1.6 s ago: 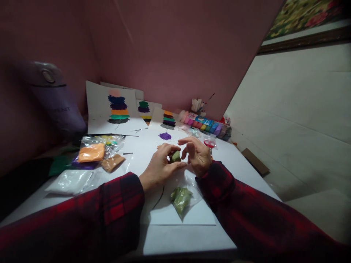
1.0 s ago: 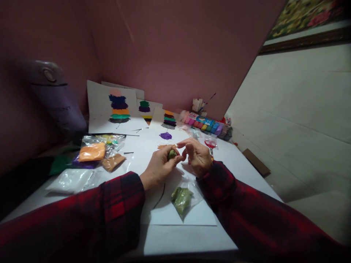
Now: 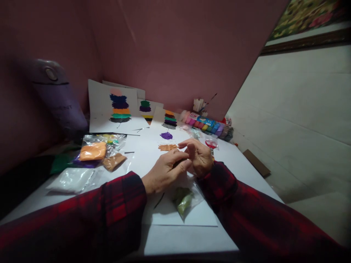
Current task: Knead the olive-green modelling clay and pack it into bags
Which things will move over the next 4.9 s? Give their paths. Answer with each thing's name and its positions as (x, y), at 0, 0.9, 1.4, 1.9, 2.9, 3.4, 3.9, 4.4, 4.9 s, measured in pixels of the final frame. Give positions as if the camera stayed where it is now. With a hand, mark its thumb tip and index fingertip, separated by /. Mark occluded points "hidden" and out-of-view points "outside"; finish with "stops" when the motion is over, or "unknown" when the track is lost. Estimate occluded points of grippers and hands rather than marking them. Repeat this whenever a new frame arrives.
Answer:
olive-green clay lump: (173, 155) (165, 148) (164, 147) (161, 145) (157, 145) hidden hidden hidden (174, 153)
left hand: (190, 162)/(193, 165) (173, 147)/(170, 149) (174, 144)/(171, 151) (173, 142)/(167, 147) (166, 145)/(168, 141) (187, 152)/(167, 173) (197, 188)/(174, 197) (195, 179)/(175, 190) (184, 156)/(180, 148)
right hand: (190, 145)/(179, 148) (203, 134)/(189, 140) (198, 137)/(185, 144) (196, 139)/(183, 145) (191, 142)/(181, 151) (188, 144)/(180, 154) stops

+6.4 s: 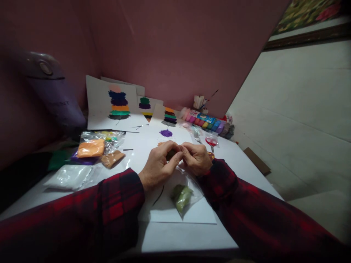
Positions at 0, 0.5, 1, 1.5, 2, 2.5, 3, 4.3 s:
olive-green clay lump: (171, 154) (170, 154) (170, 156) (171, 162) hidden hidden hidden (174, 162)
left hand: (182, 153)/(181, 157) (181, 153)/(179, 154) (183, 154)/(179, 159) (185, 158)/(181, 168) (189, 158)/(172, 176) (189, 161)/(171, 178) (189, 161)/(170, 178) (185, 159)/(182, 168)
right hand: (178, 147)/(179, 158) (179, 147)/(179, 158) (178, 149)/(179, 159) (176, 154)/(181, 162) (176, 151)/(180, 162) stops

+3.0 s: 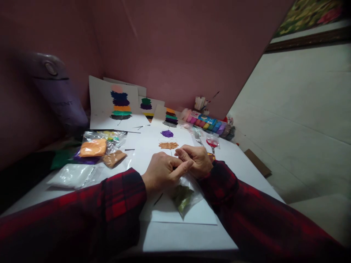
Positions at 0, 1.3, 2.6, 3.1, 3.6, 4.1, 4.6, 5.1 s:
olive-green clay lump: hidden (175, 162) (173, 162) (172, 161) (171, 160) (170, 159) (170, 144) (168, 151)
left hand: (190, 162)/(171, 178) (186, 160)/(183, 168) (185, 157)/(184, 167) (190, 161)/(180, 178) (192, 163)/(176, 183) (185, 155)/(177, 166) (178, 146)/(176, 141) (181, 149)/(179, 149)

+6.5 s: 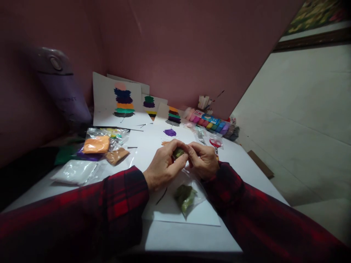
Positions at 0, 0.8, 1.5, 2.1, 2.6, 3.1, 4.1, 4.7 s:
left hand: (187, 155)/(188, 153) (191, 158)/(183, 166) (197, 162)/(171, 178) (191, 157)/(188, 159) (195, 164)/(181, 176) (199, 173)/(176, 188) unknown
right hand: (185, 147)/(186, 159) (185, 146)/(185, 157) (183, 147)/(182, 155) (184, 152)/(185, 161) (180, 152)/(184, 162) (178, 153)/(183, 163) (180, 155)/(181, 163) (177, 156)/(181, 165)

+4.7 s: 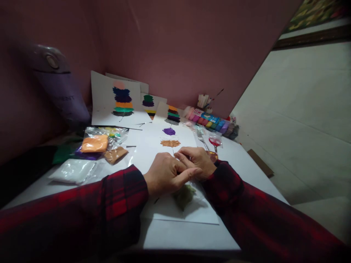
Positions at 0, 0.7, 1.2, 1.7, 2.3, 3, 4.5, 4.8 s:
olive-green clay lump: hidden (176, 148) (175, 153) (178, 162) (180, 164) (183, 166) stops
left hand: (199, 170)/(172, 185) (185, 152)/(187, 144) (188, 154)/(182, 153) (195, 162)/(185, 166) (200, 171)/(185, 184) (197, 169)/(190, 170) (196, 174)/(189, 172) (195, 173)/(189, 172)
right hand: (176, 155)/(180, 164) (178, 155)/(181, 163) (181, 158)/(182, 164) (178, 159)/(183, 165) (175, 157)/(177, 164) (177, 165)/(182, 166) (177, 171)/(180, 168) (177, 171)/(181, 168)

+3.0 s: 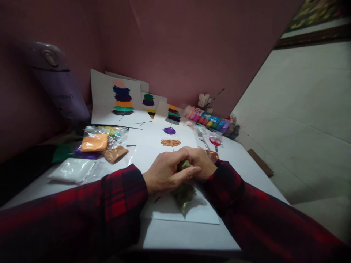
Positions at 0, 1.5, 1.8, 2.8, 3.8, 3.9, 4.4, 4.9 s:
olive-green clay lump: (184, 165) (183, 168) (184, 168) (183, 166) (183, 156) (182, 156) (181, 159) (182, 165)
left hand: (198, 169)/(190, 170) (196, 173)/(189, 172) (196, 173)/(189, 171) (198, 167)/(187, 171) (193, 162)/(191, 157) (196, 163)/(188, 159) (192, 163)/(185, 163) (192, 164)/(184, 172)

